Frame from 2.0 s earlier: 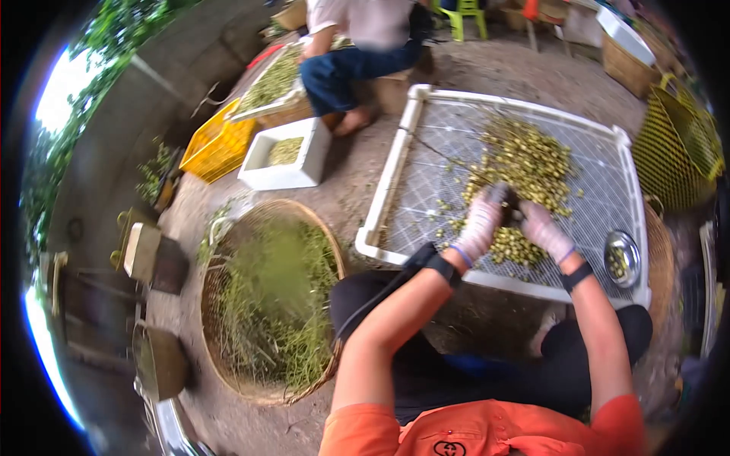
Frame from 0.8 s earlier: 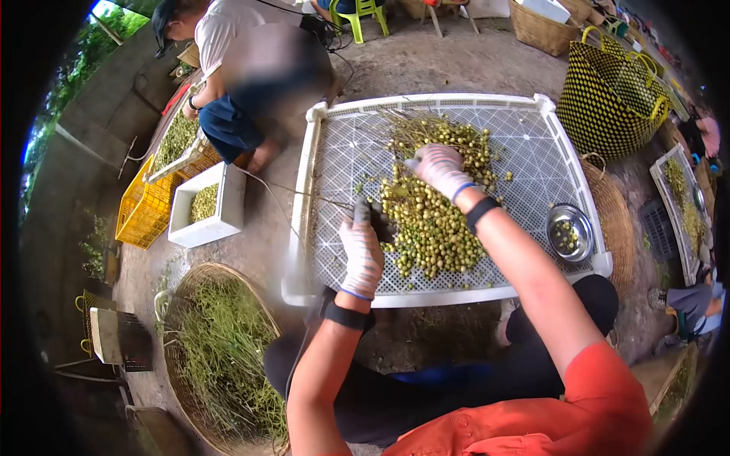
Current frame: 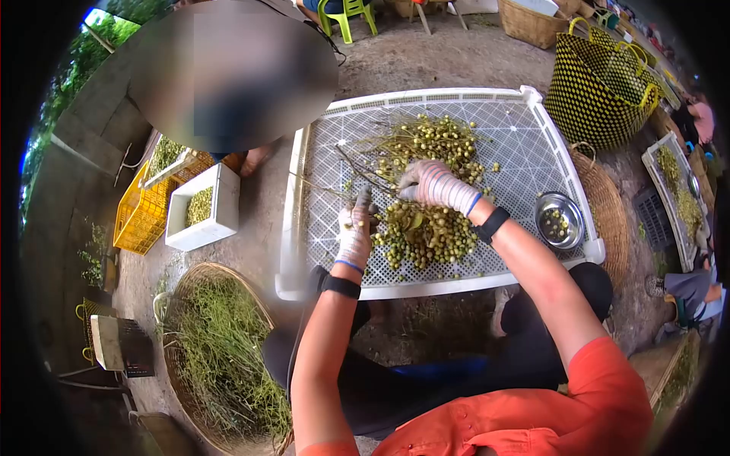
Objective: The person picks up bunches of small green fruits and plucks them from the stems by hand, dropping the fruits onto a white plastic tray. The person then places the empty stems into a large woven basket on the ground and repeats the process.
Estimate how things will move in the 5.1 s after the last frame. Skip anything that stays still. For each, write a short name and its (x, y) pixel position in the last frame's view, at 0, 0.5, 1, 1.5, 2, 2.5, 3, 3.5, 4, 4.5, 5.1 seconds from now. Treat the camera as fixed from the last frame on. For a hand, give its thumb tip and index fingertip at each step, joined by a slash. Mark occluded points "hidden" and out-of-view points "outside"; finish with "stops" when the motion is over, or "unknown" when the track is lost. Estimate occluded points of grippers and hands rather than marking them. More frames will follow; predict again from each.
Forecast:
bunch of fruit stems: (360, 198) (376, 180) (354, 175) (376, 178) (416, 190) (392, 186) (385, 180) (368, 194) (362, 191) (360, 184) (357, 191)
left hand: (365, 186)/(370, 197) (382, 169)/(382, 170) (356, 164)/(356, 163) (401, 171)/(392, 166) (444, 202)/(429, 176) (408, 177)/(396, 170) (394, 170)/(397, 170) (375, 175)/(377, 181) (361, 171)/(363, 175) (356, 165)/(359, 175) (351, 169)/(357, 181)
right hand: (404, 195)/(405, 188) (393, 209)/(393, 186) (433, 204)/(434, 203) (398, 206)/(404, 200) (418, 213)/(419, 208) (440, 219)/(444, 228) (402, 207)/(398, 172) (398, 217)/(399, 210) (408, 213)/(414, 210) (399, 172)/(396, 144) (403, 196)/(417, 195)

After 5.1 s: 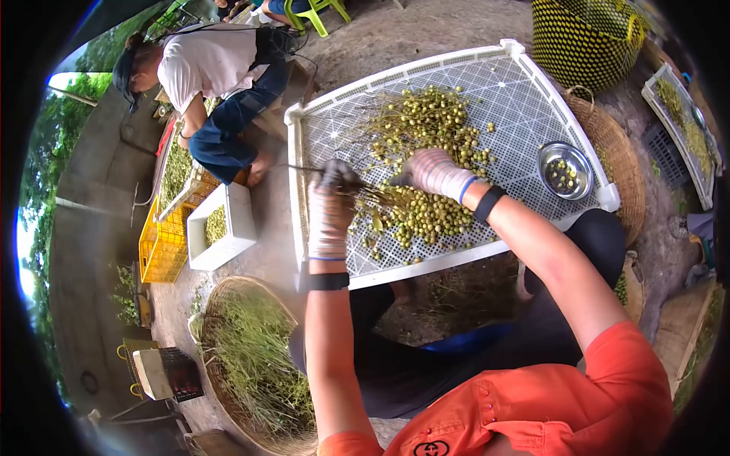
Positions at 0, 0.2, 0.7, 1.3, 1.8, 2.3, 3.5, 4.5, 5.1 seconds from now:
bunch of fruit stems: (347, 181) (330, 179) (347, 185) (330, 183) (357, 183) (366, 179) (331, 179) (292, 191) (307, 188)
left hand: (333, 162)/(341, 172) (315, 164)/(324, 171) (336, 163)/(341, 170) (313, 166)/(319, 169) (347, 168)/(352, 171) (372, 166)/(376, 164) (331, 191)/(308, 168) (295, 184)/(283, 177) (293, 171)/(297, 165)
right hand: (395, 176)/(411, 172) (409, 176)/(404, 159) (384, 209)/(383, 207) (411, 179)/(408, 162) (386, 188)/(383, 185) (400, 190)/(396, 187) (359, 199)/(369, 181) (381, 193)/(390, 197) (399, 135)/(378, 121)

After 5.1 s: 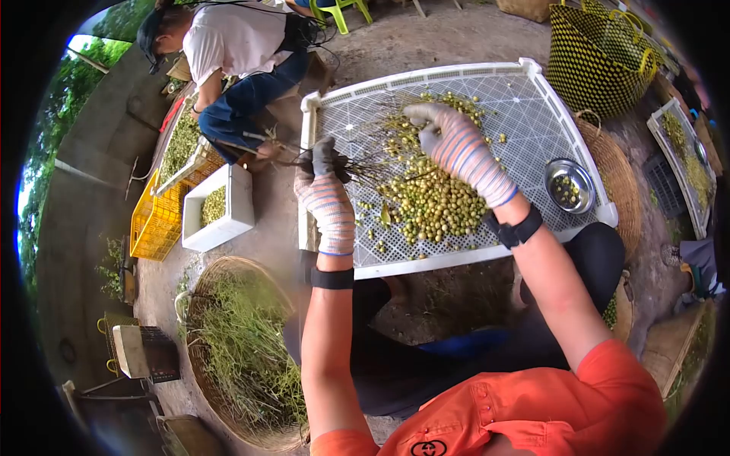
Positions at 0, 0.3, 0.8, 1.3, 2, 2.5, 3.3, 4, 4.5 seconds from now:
bunch of fruit stems: (333, 165) (454, 216) hidden hidden hidden hidden hidden hidden hidden
bunch of fruit stems: hidden hidden (421, 114) (398, 146) (391, 164) (394, 167) (355, 159) (353, 169) (322, 172)
left hand: (322, 146)/(325, 141) (456, 225)/(455, 220) (460, 324)/(463, 312) (417, 151)/(399, 133) (410, 160)/(410, 161) (394, 158)/(395, 155) (356, 145)/(357, 142) (343, 149)/(343, 148) (313, 158)/(312, 152)
right hand: (428, 127)/(410, 111) (457, 157)/(436, 139) (432, 127)/(431, 121) (407, 157)/(416, 153) (408, 156)/(401, 130) (412, 183)/(410, 177) (455, 173)/(458, 169) (417, 189)/(418, 182) (452, 170)/(450, 159)

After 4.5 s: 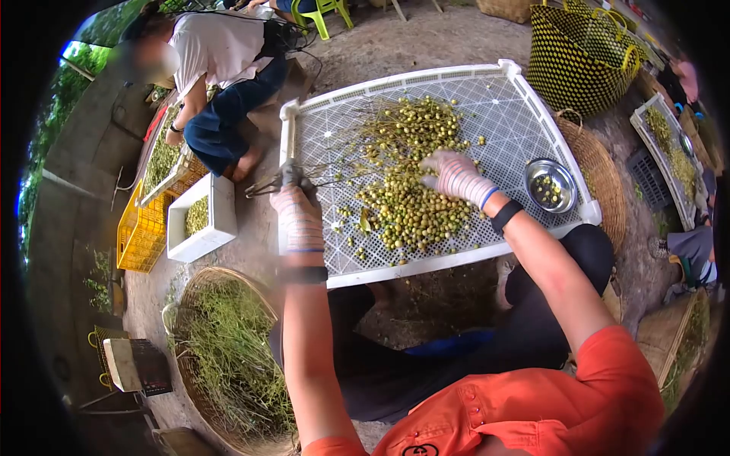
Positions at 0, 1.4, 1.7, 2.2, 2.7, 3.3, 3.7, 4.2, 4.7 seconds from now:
bunch of fruit stems: (299, 181) (329, 175) (309, 180) (307, 184) (316, 179) (449, 317) (460, 314) stops
left hand: (289, 168)/(288, 161) (324, 156)/(326, 154) (303, 163)/(307, 158) (303, 167)/(308, 164) (315, 163)/(317, 164) (463, 315)/(475, 286) (442, 257)/(441, 245) (354, 192)/(355, 190) (354, 182)/(358, 182)
right hand: (429, 175)/(427, 164) (386, 188)/(384, 195) (402, 161)/(396, 174) (413, 177)/(397, 194) (414, 192)/(428, 203) (426, 222)/(429, 205) (386, 167)/(391, 166) (374, 191)/(374, 183) (371, 191)/(384, 180)

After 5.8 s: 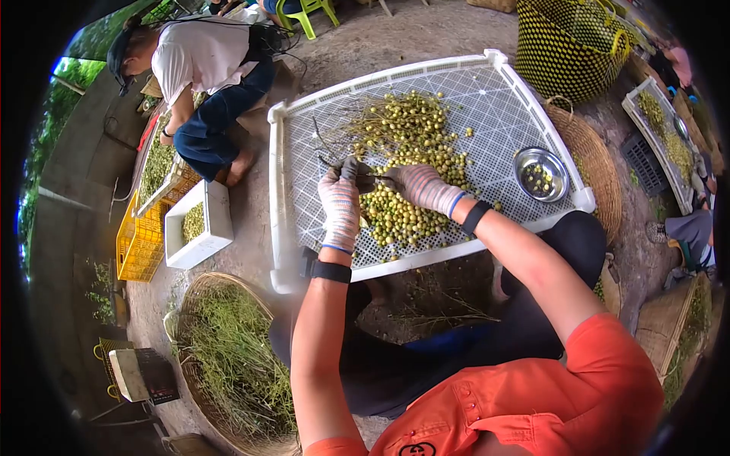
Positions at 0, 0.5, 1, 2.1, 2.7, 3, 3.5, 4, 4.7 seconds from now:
bunch of fruit stems: (358, 174) (353, 180) (333, 185) (330, 185) (349, 175) (348, 176) (354, 182) (347, 183) (332, 189)
left hand: (352, 158)/(360, 164) (344, 163)/(351, 170) (318, 169)/(329, 175) (313, 173)/(317, 171) (342, 163)/(352, 172) (333, 163)/(344, 170) (346, 166)/(349, 172) (325, 170)/(337, 174) (325, 170)/(334, 178)
right hand: (390, 184)/(392, 178) (388, 193)/(400, 186) (389, 190)/(378, 157) (405, 193)/(402, 190) (370, 178)/(365, 174) (376, 161)/(370, 163) (384, 192)/(393, 199) (398, 188)/(415, 189) (385, 169)/(398, 158)

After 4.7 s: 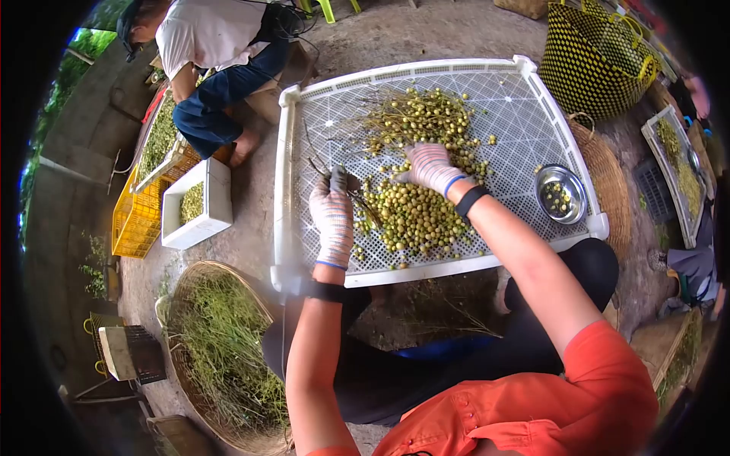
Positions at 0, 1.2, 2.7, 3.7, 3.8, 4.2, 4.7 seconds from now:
bunch of fruit stems: (347, 189) (359, 182) (325, 186) (364, 137) (358, 139) (364, 155) (371, 155)
left hand: (342, 168)/(350, 177) (360, 174)/(366, 174) (326, 170)/(323, 174) (375, 145)/(359, 130) (380, 144)/(368, 132) (375, 148)/(369, 148) (380, 150)/(376, 147)
right hand: (403, 170)/(418, 160) (392, 113)/(400, 114) (393, 199)/(389, 199) (390, 137)/(396, 125) (386, 148)/(390, 132) (397, 159)/(385, 109) (403, 154)/(424, 156)

